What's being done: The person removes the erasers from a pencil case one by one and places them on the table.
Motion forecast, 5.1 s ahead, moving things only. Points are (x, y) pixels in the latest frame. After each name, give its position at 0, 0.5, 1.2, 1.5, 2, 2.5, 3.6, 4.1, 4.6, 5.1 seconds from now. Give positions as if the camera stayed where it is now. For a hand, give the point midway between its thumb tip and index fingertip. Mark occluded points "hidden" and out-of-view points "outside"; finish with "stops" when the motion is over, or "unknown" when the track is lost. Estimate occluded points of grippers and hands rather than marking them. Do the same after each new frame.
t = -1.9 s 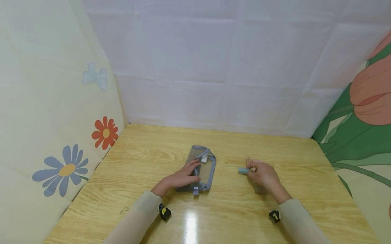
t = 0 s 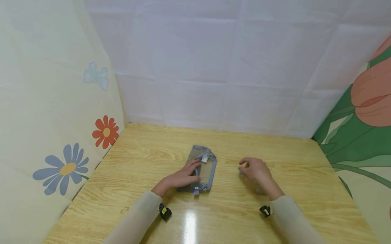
right hand: (233, 167) (223, 164) (210, 162) (206, 162) (201, 162) (200, 162) (199, 161) (202, 163) (203, 165) (206, 165)

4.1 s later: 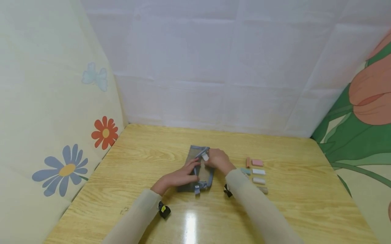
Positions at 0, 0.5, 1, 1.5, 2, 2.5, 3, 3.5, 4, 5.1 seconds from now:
white eraser: (205, 157) (205, 161) (207, 163) (208, 163) (210, 164) (215, 164) (222, 165) (227, 165) (232, 166) (243, 173)
right hand: (202, 163) (203, 165) (206, 165) (207, 165) (208, 166) (213, 166) (220, 166) (225, 167) (230, 169) (242, 175)

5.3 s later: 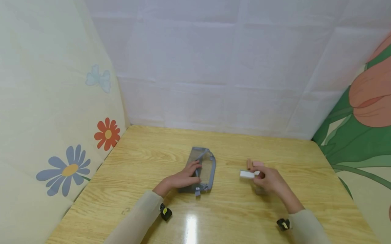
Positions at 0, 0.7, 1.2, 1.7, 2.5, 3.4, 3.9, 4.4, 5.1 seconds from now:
white eraser: (247, 174) (256, 174) (261, 173) (267, 171) (274, 170) (277, 168) stops
right hand: (246, 176) (255, 176) (260, 174) (265, 173) (273, 172) (276, 170) (275, 169) (272, 163) (253, 164)

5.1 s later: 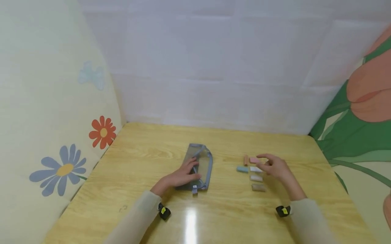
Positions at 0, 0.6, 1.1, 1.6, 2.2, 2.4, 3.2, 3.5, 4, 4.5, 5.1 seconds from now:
right hand: (250, 160) (228, 160) (217, 164) (207, 169) (199, 173) (197, 174) (195, 177) (195, 180) stops

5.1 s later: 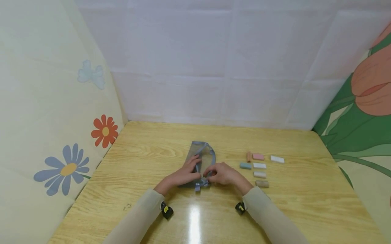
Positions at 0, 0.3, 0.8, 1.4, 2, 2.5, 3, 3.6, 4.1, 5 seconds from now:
grey-green eraser: hidden hidden hidden (206, 178) (210, 176) (221, 170) (234, 167) (246, 166) (260, 167) (273, 168)
right hand: (199, 179) (200, 180) (201, 180) (203, 179) (210, 175) (220, 169) (234, 167) (245, 166) (259, 167) (272, 169)

